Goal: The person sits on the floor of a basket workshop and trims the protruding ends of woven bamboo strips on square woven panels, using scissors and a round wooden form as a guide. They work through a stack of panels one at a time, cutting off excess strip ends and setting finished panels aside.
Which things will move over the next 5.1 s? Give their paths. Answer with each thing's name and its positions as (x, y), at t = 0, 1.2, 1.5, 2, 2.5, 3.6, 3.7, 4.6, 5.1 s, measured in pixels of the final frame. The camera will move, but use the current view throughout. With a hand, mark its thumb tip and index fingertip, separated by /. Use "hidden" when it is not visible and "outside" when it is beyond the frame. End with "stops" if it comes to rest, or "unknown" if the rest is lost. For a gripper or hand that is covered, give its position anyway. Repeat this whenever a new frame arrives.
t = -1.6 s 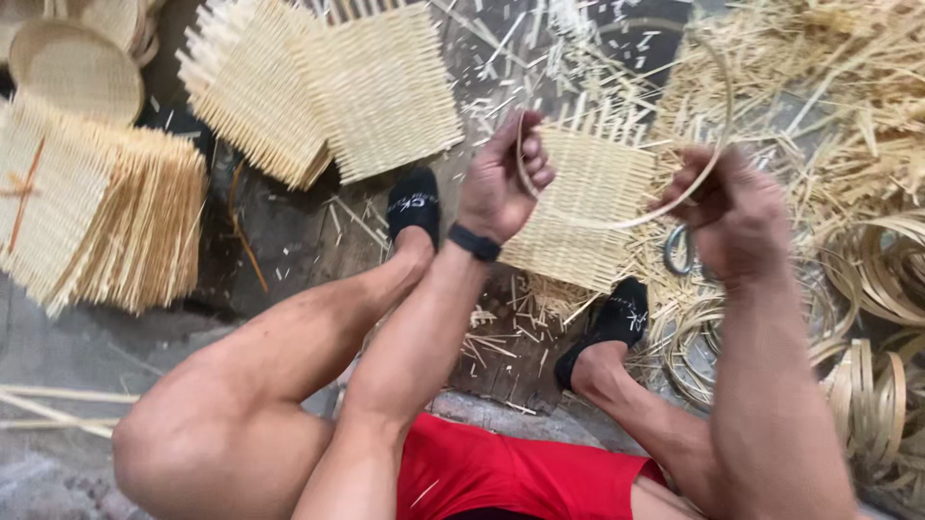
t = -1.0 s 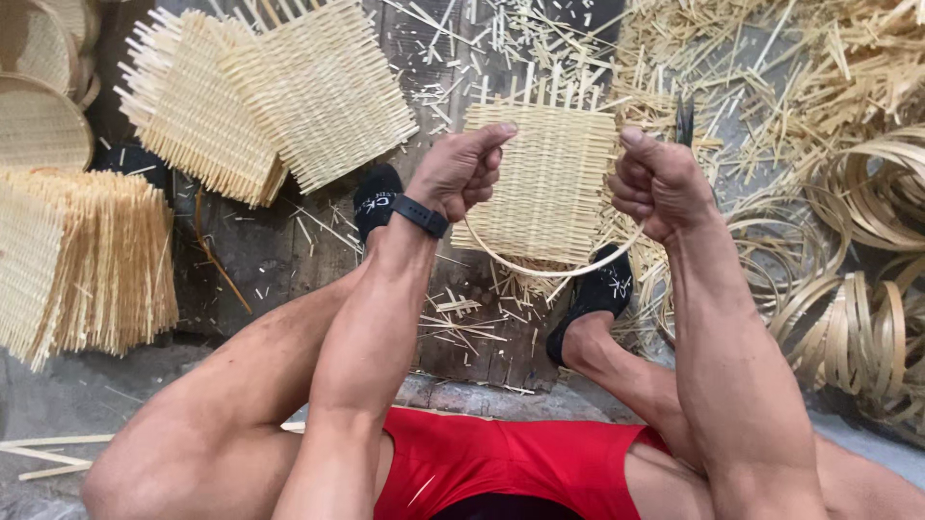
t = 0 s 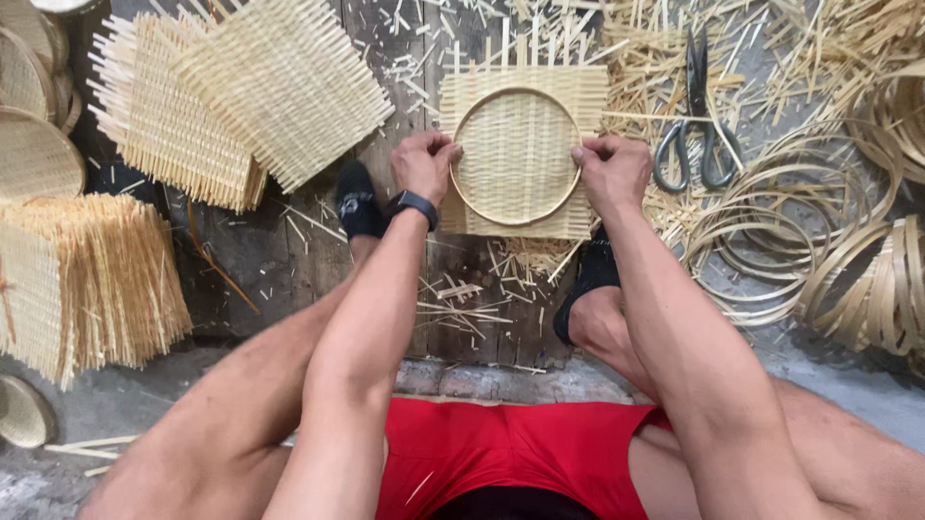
square woven bamboo panel: (520, 150) (519, 134) (520, 99) (511, 95) (538, 82) (530, 137) (528, 136) (534, 140) (530, 151)
thin bamboo hoop: (516, 156) (497, 141) (501, 95) (507, 66) (544, 68) (524, 123) (520, 122) (533, 128) (535, 137)
large metal scissors: (697, 120) (697, 120) (697, 120) (697, 120) (697, 120) (724, 111) (727, 127) (628, 165) (622, 156)
round dark wooden form: hidden hidden hidden hidden hidden (526, 121) (522, 121) (535, 128) (538, 137)
left hand: (457, 143)/(450, 138) (496, 70)/(495, 45) (500, 7)/(501, 5) outside (538, 54)/(514, 8) (550, 159)/(550, 62) (554, 157)/(527, 62) (559, 172)/(535, 84) (553, 187)/(555, 95)
right hand: (577, 146)/(587, 139) (469, 208)/(486, 114) (463, 169)/(465, 84) outside (885, 52)/(888, 58) (705, 92)/(711, 106) (690, 111)/(691, 121) (655, 155)/(684, 147) (646, 137)/(678, 131)

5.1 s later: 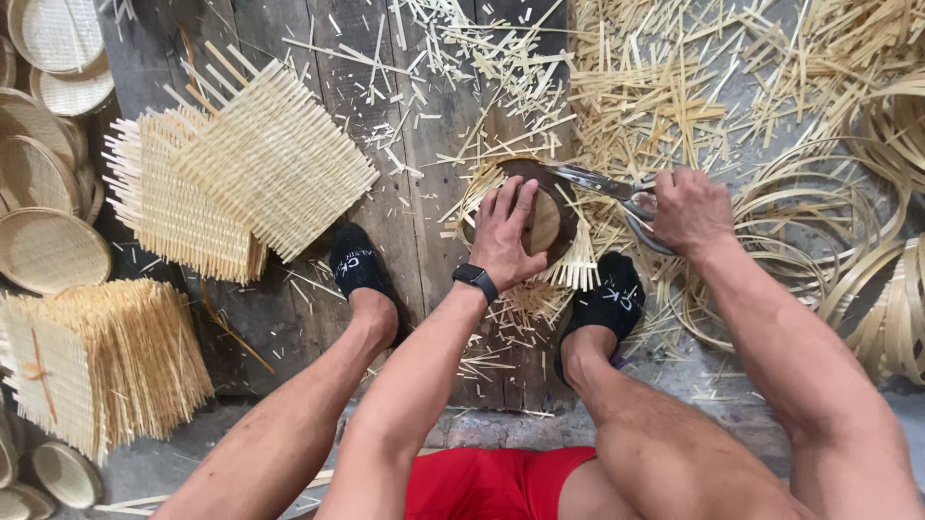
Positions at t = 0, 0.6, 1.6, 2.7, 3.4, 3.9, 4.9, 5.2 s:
square woven bamboo panel: (523, 217) (524, 214) (513, 216) (517, 222) (520, 231) (519, 228) (531, 243) (523, 244)
thin bamboo hoop: (520, 215) (524, 214) (513, 216) (517, 222) (520, 231) (519, 228) (531, 243) (523, 244)
large metal scissors: (624, 195) (608, 188) (608, 191) (600, 192) (582, 200) (595, 201) (686, 155) (686, 155)
round dark wooden form: (523, 215) (527, 216) (514, 216) (517, 222) (520, 231) (520, 230) (530, 244) (522, 244)
left hand: (543, 257)/(533, 180) (550, 254)/(527, 185) (548, 238)/(483, 185) (533, 265)/(519, 187) (520, 275)/(551, 208) (525, 278)/(550, 211) (539, 181)/(523, 178) (471, 205)/(464, 212)
right hand: (630, 200)/(661, 192) (620, 198)/(660, 187) (621, 200)/(658, 186) (625, 184)/(647, 191) (614, 202)/(641, 187) (622, 206)/(642, 203) (566, 220)/(576, 221) (569, 247)/(584, 240)

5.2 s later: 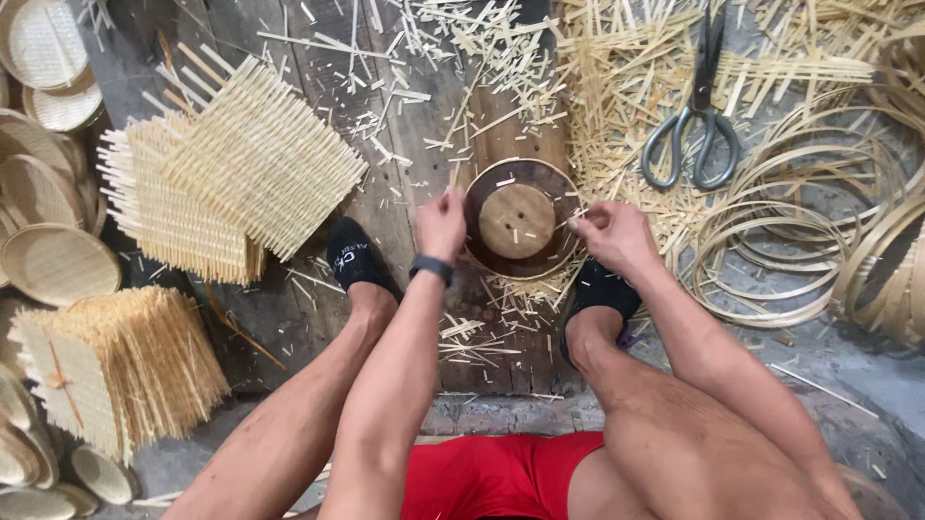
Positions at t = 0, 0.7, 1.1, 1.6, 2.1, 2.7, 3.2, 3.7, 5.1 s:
square woven bamboo panel: (520, 218) (520, 202) (502, 218) (491, 219) hidden hidden hidden hidden outside
thin bamboo hoop: (520, 218) (520, 202) (502, 218) (491, 219) hidden hidden hidden hidden outside
round dark wooden form: (519, 218) (517, 201) (518, 218) (573, 210) (579, 198) (490, 187) hidden hidden hidden
square woven bamboo panel: (263, 159) (263, 159) (263, 159) (263, 159) (263, 159) (243, 154) (496, 186) (489, 189) (480, 204)
left hand: (463, 180)/(457, 189) (495, 243)/(499, 239) (470, 232)/(468, 209) (439, 211)/(439, 225) (481, 161)/(502, 180) (281, 188)/(256, 144) (486, 272)/(505, 247) (432, 201)/(422, 191) (372, 184)/(354, 161)
right hand: (568, 218)/(584, 209) (555, 227)/(557, 229) (529, 234)/(569, 178) (597, 224)/(584, 184) (638, 188)/(589, 177) (537, 215)/(536, 227) (546, 194)/(553, 177) (564, 186)/(576, 173) outside

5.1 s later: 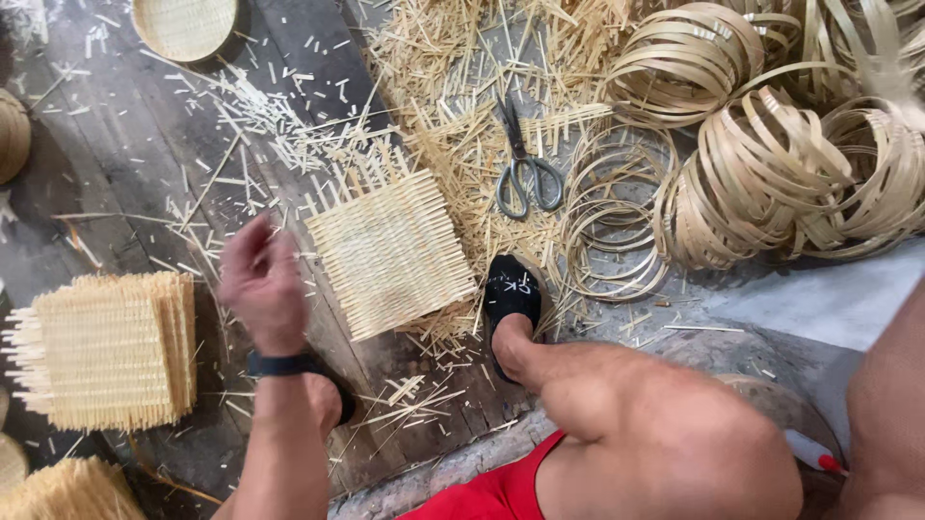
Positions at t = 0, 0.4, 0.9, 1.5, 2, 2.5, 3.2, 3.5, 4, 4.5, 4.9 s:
square woven bamboo panel: (390, 253) (390, 253) (390, 253) (390, 253) (390, 253) (390, 253) (390, 253) (390, 253) (390, 253) (372, 257) (371, 243)
thin bamboo hoop: hidden (455, 251) (419, 329) (333, 255) (358, 292) (367, 267) (381, 267) (378, 272) (371, 267) (364, 272) (358, 256)
left hand: (291, 233)/(274, 220) (369, 219)/(387, 207) (274, 228)/(328, 289) (219, 255)/(250, 256) (272, 249)/(283, 269) (280, 256)/(296, 263) (329, 279)/(321, 274) (326, 284)/(320, 278) (321, 273)/(312, 268) (320, 235)/(314, 225) (330, 202)/(329, 192)
right hand: (905, 82)/(873, 85) (457, 186)/(449, 172) (341, 292)/(354, 280) (381, 163)/(365, 187) (386, 201)/(385, 240) (405, 234)/(415, 231) (422, 240)/(424, 229) (423, 247)/(425, 237) (409, 239)/(415, 225) (369, 288)/(355, 253) (357, 312)/(331, 266)

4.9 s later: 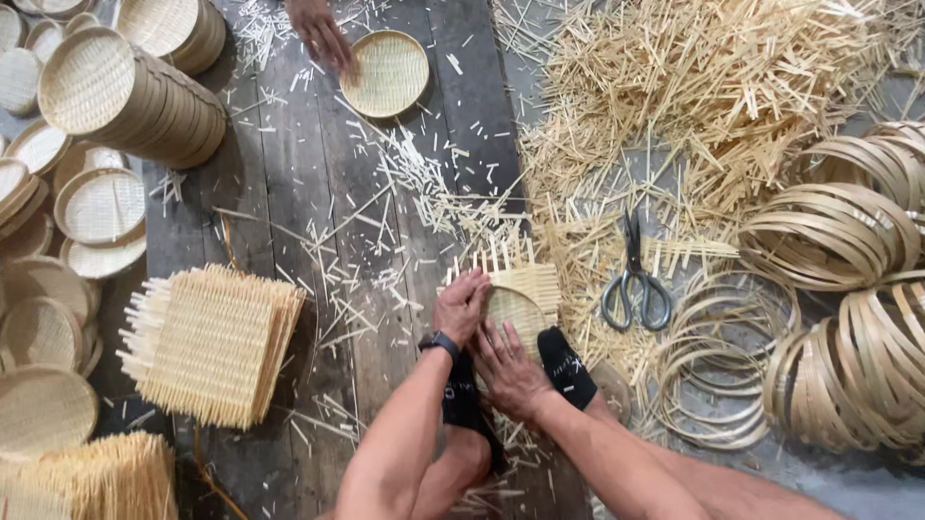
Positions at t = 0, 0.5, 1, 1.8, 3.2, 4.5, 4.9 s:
large metal scissors: (634, 274) (634, 274) (634, 274) (652, 272) (583, 312) (580, 316) (576, 309)
round dark wooden form: hidden hidden hidden (515, 326) (514, 343) stops
square woven bamboo panel: (506, 326) (501, 321) (500, 333) (526, 326) (520, 345) (512, 341) (512, 342)
thin bamboo hoop: (497, 338) (501, 327) (497, 332) (515, 326) (514, 343) stops
left hand: (488, 281)/(488, 270) (485, 265)/(486, 266) (503, 286)/(496, 267) (544, 332)/(494, 302) (526, 375)/(521, 310) (542, 361)/(508, 309) (540, 374)/(526, 321)
right hand: (478, 392)/(470, 340) (498, 270)/(503, 271) (557, 264)/(543, 260) (635, 307)/(667, 288) (592, 317)/(613, 304) (595, 320)/(612, 308) (583, 322)/(608, 305)

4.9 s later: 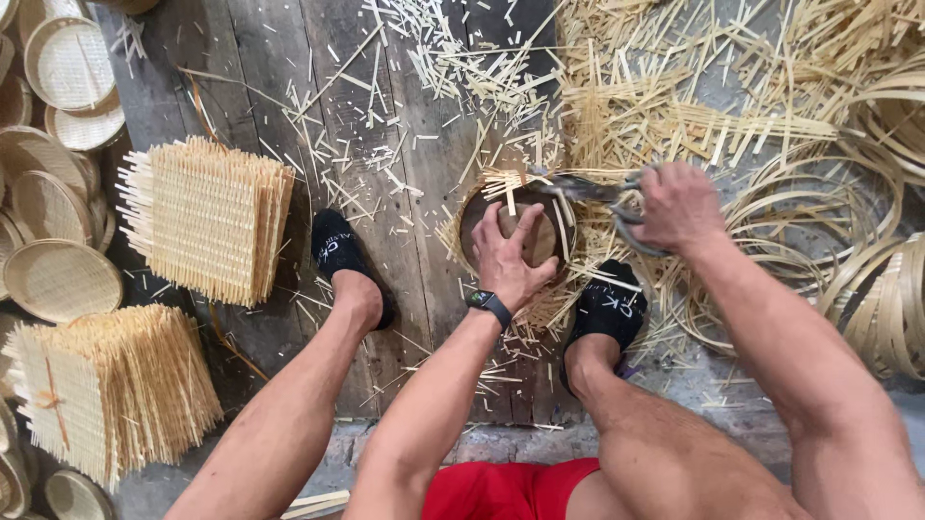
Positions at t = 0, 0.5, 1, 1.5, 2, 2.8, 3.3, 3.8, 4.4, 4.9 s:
large metal scissors: (607, 195) (588, 207) (598, 204) (602, 203) (596, 203) (626, 185) (682, 147) stops
round dark wooden form: (517, 234) (517, 235) (521, 235) (516, 238) (516, 236) (520, 248) (534, 250) (535, 250) (530, 239) (533, 234)
square woven bamboo panel: (517, 234) (517, 235) (521, 235) (516, 238) (516, 236) (520, 248) (537, 247) (538, 249) (531, 240) (516, 227)
thin bamboo hoop: (517, 234) (517, 235) (521, 235) (516, 238) (516, 236) (520, 248) (537, 247) (538, 249) (531, 240) (520, 226)
left hand: (552, 269)/(541, 208) (522, 290)/(552, 234) (545, 275)/(535, 202) (533, 279)/(542, 214) (541, 276)/(538, 206) (522, 287)/(550, 234) (514, 187)/(506, 189) (482, 235)/(478, 233) (496, 270)/(501, 270) (497, 263)/(484, 251)
right hand: (614, 211)/(650, 192) (616, 200)/(643, 188) (630, 197)/(646, 194) (622, 202)/(642, 199) (619, 211)/(643, 191) (637, 203)/(663, 197) (565, 219)/(573, 218) (579, 240)/(583, 236) (575, 252)/(574, 256) (564, 251)/(583, 226)

